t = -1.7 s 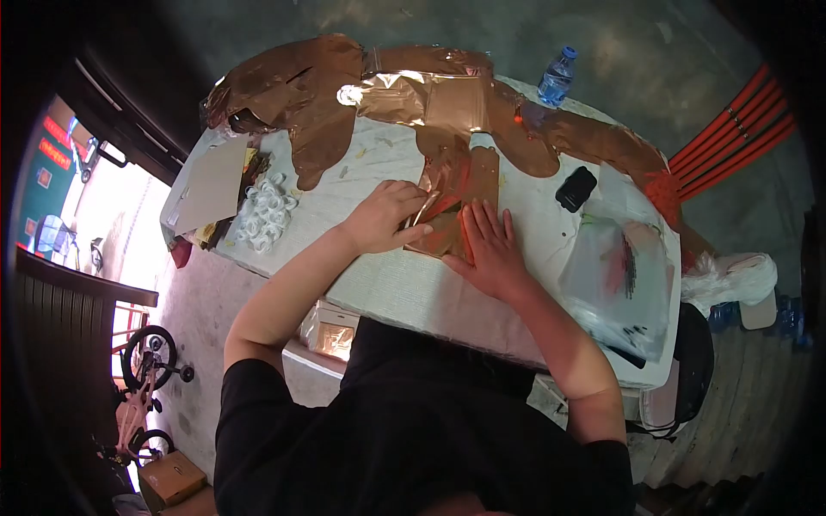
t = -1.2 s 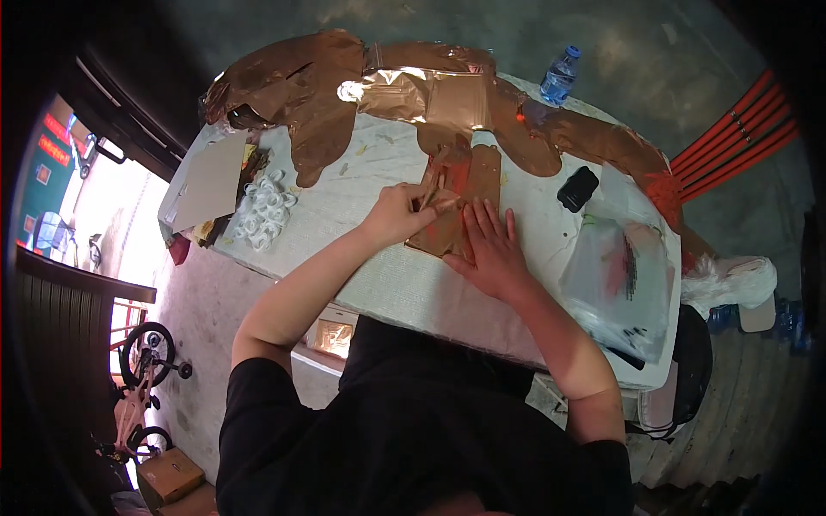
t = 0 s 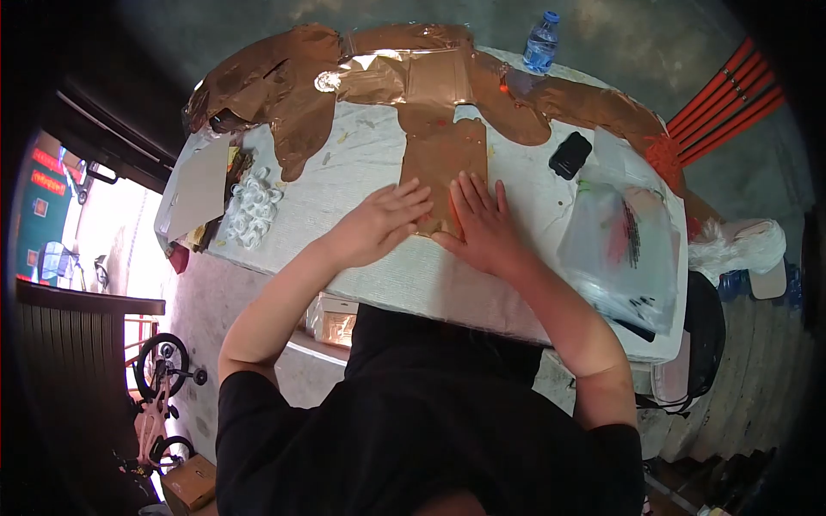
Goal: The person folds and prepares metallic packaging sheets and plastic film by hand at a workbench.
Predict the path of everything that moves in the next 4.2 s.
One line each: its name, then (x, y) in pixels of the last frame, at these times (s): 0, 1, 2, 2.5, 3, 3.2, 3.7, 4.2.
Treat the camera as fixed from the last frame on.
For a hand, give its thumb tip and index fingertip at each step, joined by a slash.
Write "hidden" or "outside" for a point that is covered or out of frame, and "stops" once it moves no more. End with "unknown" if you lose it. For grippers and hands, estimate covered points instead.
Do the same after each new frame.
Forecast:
left hand: (407, 225)/(426, 202) (396, 213)/(409, 192) (416, 177)/(394, 178) (414, 173)/(410, 177) (407, 179)/(403, 167) (401, 171)/(395, 155) (416, 236)/(430, 205) unknown
right hand: (438, 236)/(458, 182) (452, 224)/(468, 181) (451, 225)/(467, 182) unknown

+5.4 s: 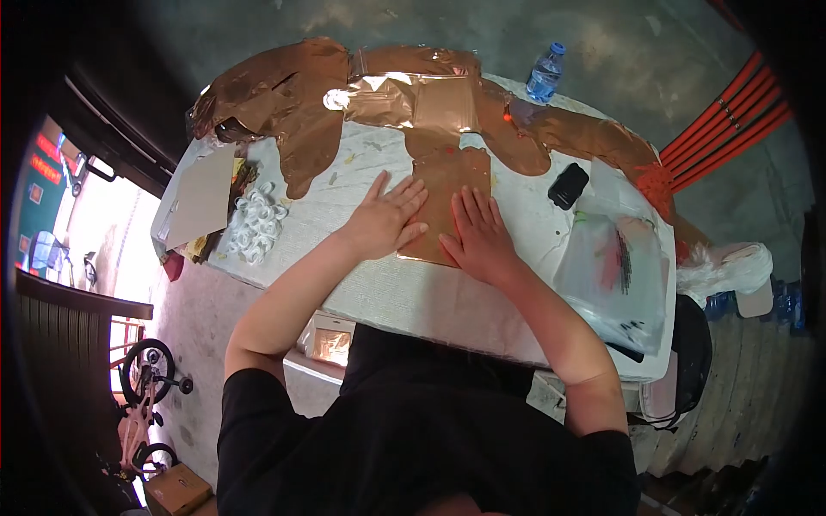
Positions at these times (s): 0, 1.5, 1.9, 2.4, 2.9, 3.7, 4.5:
folded copper foil balloon: (447, 205) (446, 205) (446, 205) (445, 203) (447, 202) (443, 232) (445, 276)
left hand: (421, 227)/(425, 191) (412, 186)/(412, 167) (414, 190)/(407, 169) (419, 183)/(408, 182) (423, 177)/(414, 175) (409, 211)/(396, 213) (405, 266)/(419, 250)

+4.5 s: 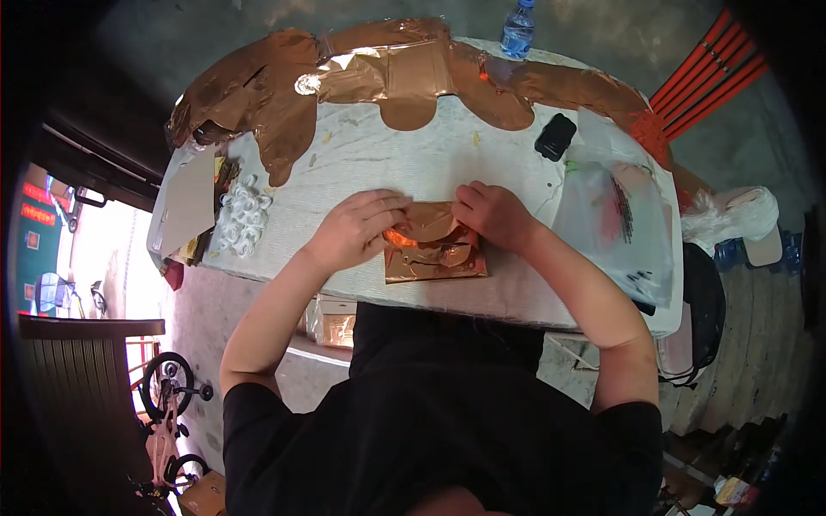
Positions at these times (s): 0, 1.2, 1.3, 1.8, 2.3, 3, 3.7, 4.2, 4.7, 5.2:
folded copper foil balloon: (434, 241) (427, 244) (427, 245) (436, 241) (430, 242) (421, 242) (425, 244) (427, 243) (424, 276) (424, 226)
left hand: (390, 235)/(402, 216) (409, 276)/(423, 236) (409, 276)/(423, 236) (405, 277)/(422, 232) (405, 278)/(421, 232) (378, 235)/(389, 227) (408, 306)/(418, 280) (373, 258)/(398, 225) (389, 303)/(400, 277) (377, 254)/(377, 245)
right hand: (464, 226)/(466, 213) (441, 256)/(435, 204) unknown

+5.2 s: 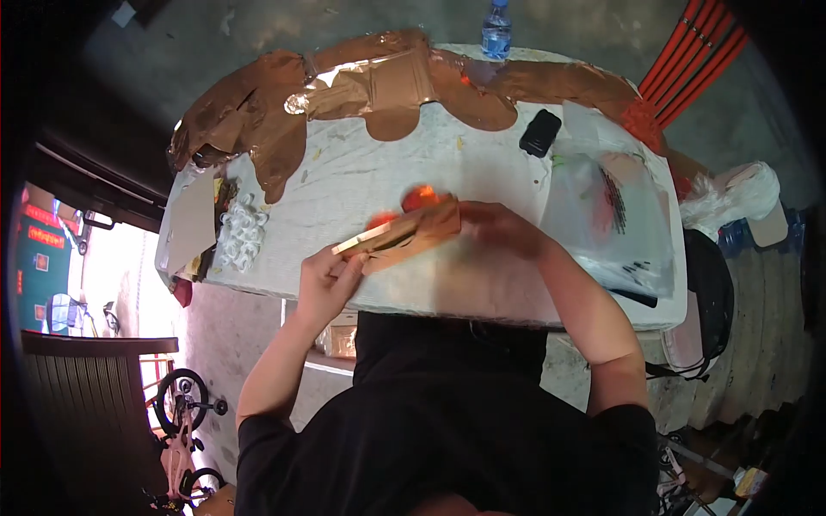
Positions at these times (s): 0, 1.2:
folded copper foil balloon: (407, 232) (418, 209)
left hand: (364, 262)/(364, 253) (386, 228)/(382, 238)
right hand: (464, 225)/(434, 219) (466, 205)/(465, 206)

